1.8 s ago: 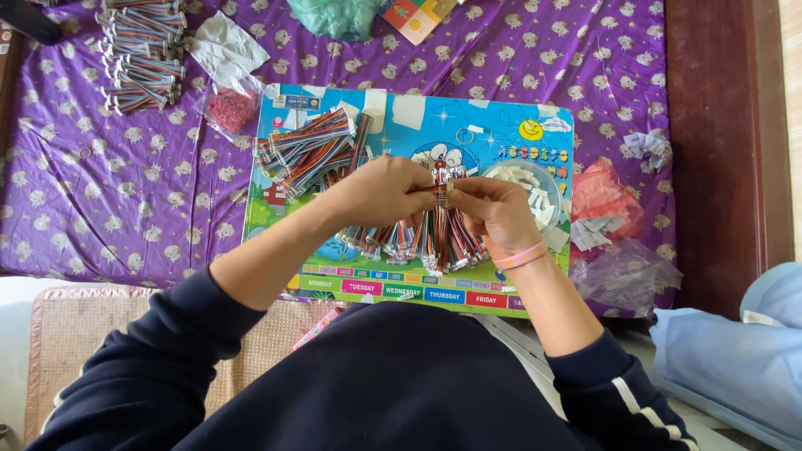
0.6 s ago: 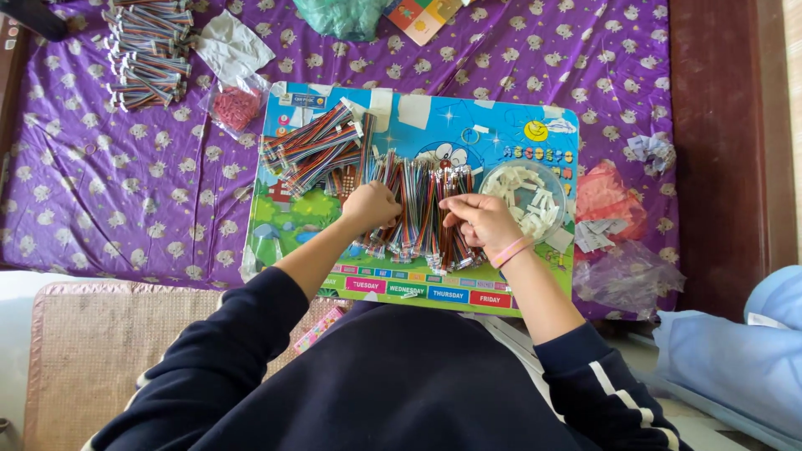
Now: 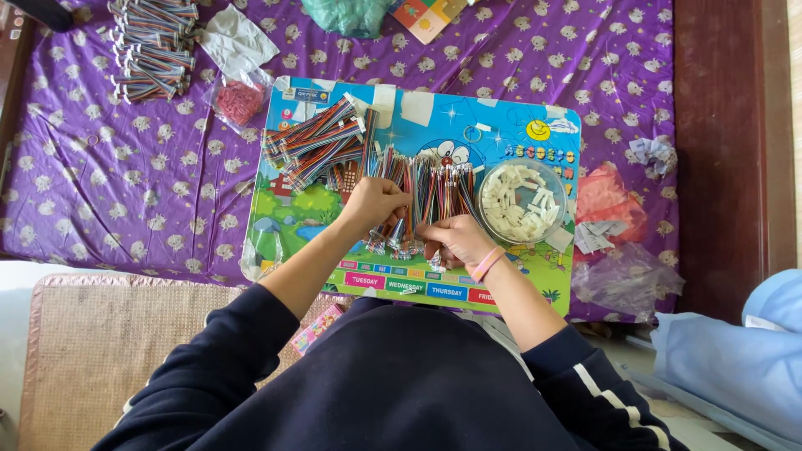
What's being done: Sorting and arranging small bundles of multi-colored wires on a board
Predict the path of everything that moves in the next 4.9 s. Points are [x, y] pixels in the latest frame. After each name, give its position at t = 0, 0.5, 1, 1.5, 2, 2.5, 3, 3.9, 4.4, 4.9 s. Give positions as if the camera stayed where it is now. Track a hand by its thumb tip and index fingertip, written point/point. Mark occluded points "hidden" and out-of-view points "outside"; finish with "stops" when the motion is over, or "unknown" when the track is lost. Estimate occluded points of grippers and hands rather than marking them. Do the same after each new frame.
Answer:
multi-colored wire bundle: [415, 200] [426, 175] [453, 158] [442, 144] [428, 157] [426, 156] [431, 176] [427, 232] [428, 233] [433, 237]
left hand: [409, 199]/[404, 208] [436, 195]/[439, 215] [403, 166]/[420, 184] [454, 187]/[462, 200] [433, 136]/[448, 136] [431, 141]/[443, 142] [440, 132]/[453, 138] [468, 200]/[458, 211] [461, 200]/[454, 209] [473, 206]/[465, 218]
right hand: [414, 226]/[419, 243] [440, 207]/[433, 212] [464, 207]/[458, 212] [448, 208]/[452, 217] [445, 215]/[450, 225] [446, 216]/[452, 228] [442, 236]/[436, 242] [458, 181]/[461, 178] [469, 175]/[460, 176] [478, 161]/[475, 190]

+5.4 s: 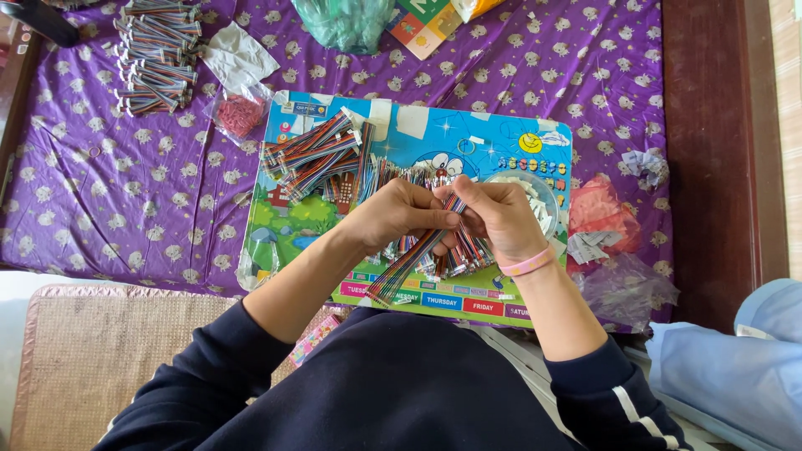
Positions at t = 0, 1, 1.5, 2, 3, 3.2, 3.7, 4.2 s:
multi-colored wire bundle: [417, 249] [397, 230] [399, 243] [397, 227] [389, 226] stops
left hand: [458, 224]/[452, 232] [439, 205]/[442, 210] [445, 221]/[447, 226] [447, 212]/[448, 218] [435, 230]/[435, 233] [437, 229]/[437, 232] [436, 228]/[437, 228] [437, 224]/[439, 226]
right hand: [447, 170]/[463, 219] [465, 205]/[456, 188] [456, 214]/[442, 179] [457, 210]/[451, 202] [462, 220]/[452, 207] [461, 218]/[451, 207] stops

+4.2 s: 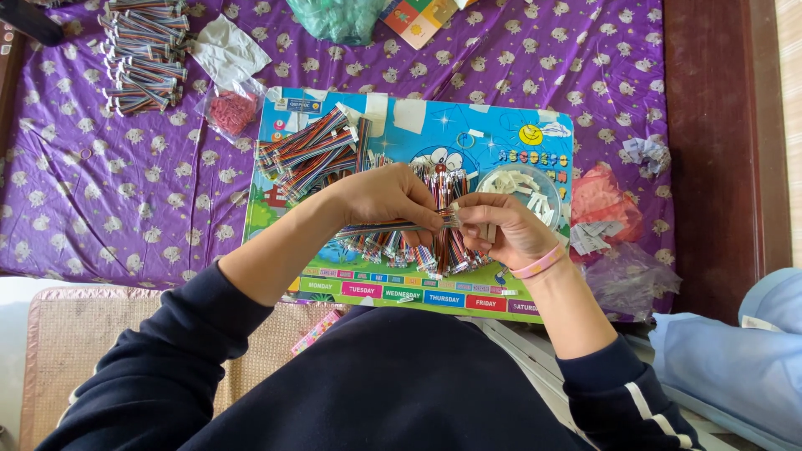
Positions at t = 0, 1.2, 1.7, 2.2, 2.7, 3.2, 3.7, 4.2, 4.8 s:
multi-colored wire bundle: [392, 225] [399, 220] [397, 226] [393, 227] [392, 227] [392, 232] [392, 227] [403, 219] [416, 211]
left hand: [441, 226]/[442, 227] [449, 220]/[453, 219] [445, 228]/[448, 228] [440, 236]/[442, 236] [442, 233]/[443, 232] [444, 231]/[445, 234] [438, 224]/[440, 229] [448, 212]/[445, 225] [436, 181]/[437, 196]
right hand: [461, 214]/[453, 209] [470, 205]/[462, 196] [469, 216]/[459, 208] [463, 221]/[455, 209] [461, 222]/[455, 214] [457, 219]/[454, 215] [446, 213]/[448, 207] [457, 206]/[454, 203] [464, 205]/[461, 198]

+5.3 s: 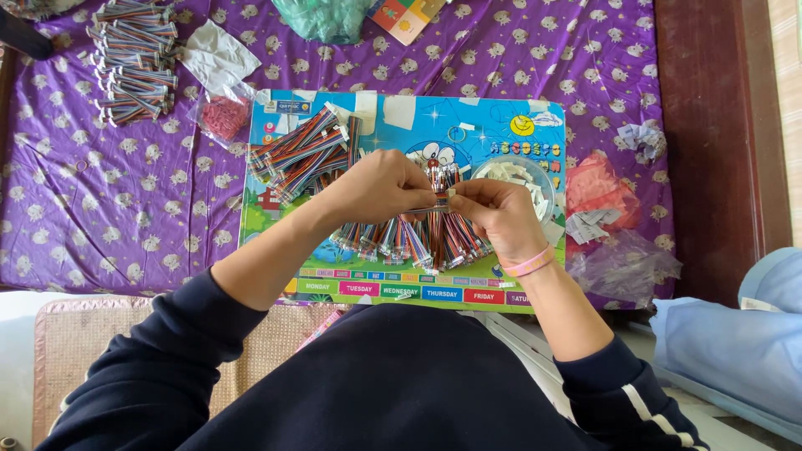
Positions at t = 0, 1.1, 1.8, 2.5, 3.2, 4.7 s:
multi-colored wire bundle: [411, 210] [424, 200] [307, 140] hidden hidden hidden
multi-colored wire bundle: hidden hidden [405, 223] [434, 141] [442, 125] [418, 233]
left hand: [431, 191]/[432, 208] [440, 191]/[430, 199] [345, 132]/[344, 130] [450, 182]/[455, 193] [457, 158]/[465, 163] [450, 193]/[446, 195]
right hand: [448, 198]/[449, 193] [453, 193]/[453, 191] [420, 233]/[430, 245] [452, 191]/[443, 191] [455, 187]/[453, 191] [454, 154]/[475, 200]

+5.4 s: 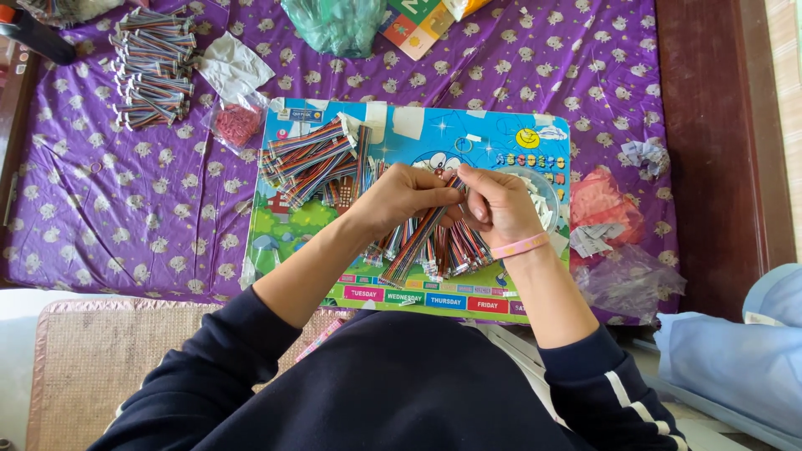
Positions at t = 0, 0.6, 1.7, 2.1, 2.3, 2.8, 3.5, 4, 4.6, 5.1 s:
multi-colored wire bundle: [420, 236] [407, 224] [388, 228] [389, 222] [390, 223] [391, 221] [389, 220] stops
left hand: [456, 192]/[457, 200] [449, 195]/[448, 198] [433, 223]/[438, 223] [435, 220]/[439, 220] stops
right hand: [459, 163]/[477, 207] [472, 161]/[467, 190] [455, 211]/[447, 198] [459, 209]/[450, 196] [460, 210]/[451, 197] [462, 209]/[452, 196] [461, 206]/[451, 194] [457, 206]/[448, 191] [458, 207]/[451, 195] [446, 212]/[446, 201]

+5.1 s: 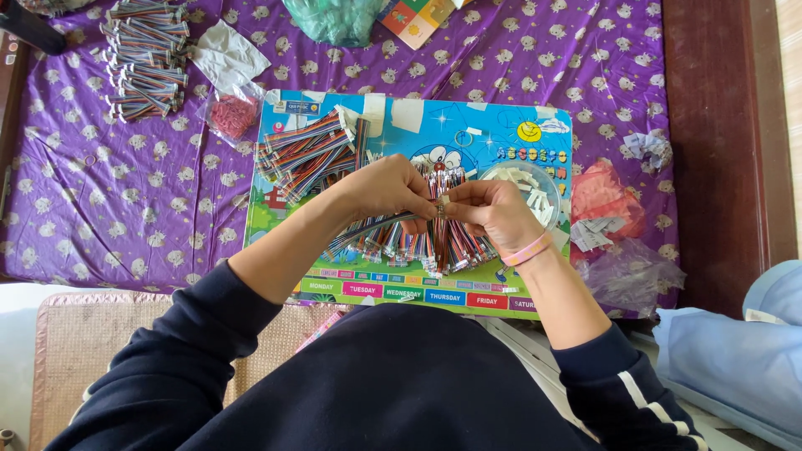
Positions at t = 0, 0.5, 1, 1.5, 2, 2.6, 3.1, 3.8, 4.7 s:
multi-colored wire bundle: [382, 222] [383, 224] [389, 222] [393, 224] [402, 214] [424, 204] [423, 201] [428, 195] [317, 142]
small white plastic connector: [445, 203] [446, 203] [452, 200] [453, 199] [448, 197] [450, 194] [453, 189] [455, 186] hidden
left hand: [434, 213]/[436, 216] [438, 213]/[437, 221] [423, 190]/[426, 205] [433, 191]/[431, 210] [434, 181]/[435, 204] [442, 180]/[430, 197] [446, 174]/[438, 196] [449, 183]/[435, 203] [359, 140]/[358, 126]
right hand: [445, 209]/[444, 198] [445, 210]/[443, 203] [451, 206]/[450, 198] [454, 206]/[452, 198] [447, 202]/[448, 194] [445, 199]/[447, 193] [451, 193]/[453, 185] [452, 191]/[456, 185] [426, 244]/[444, 262]

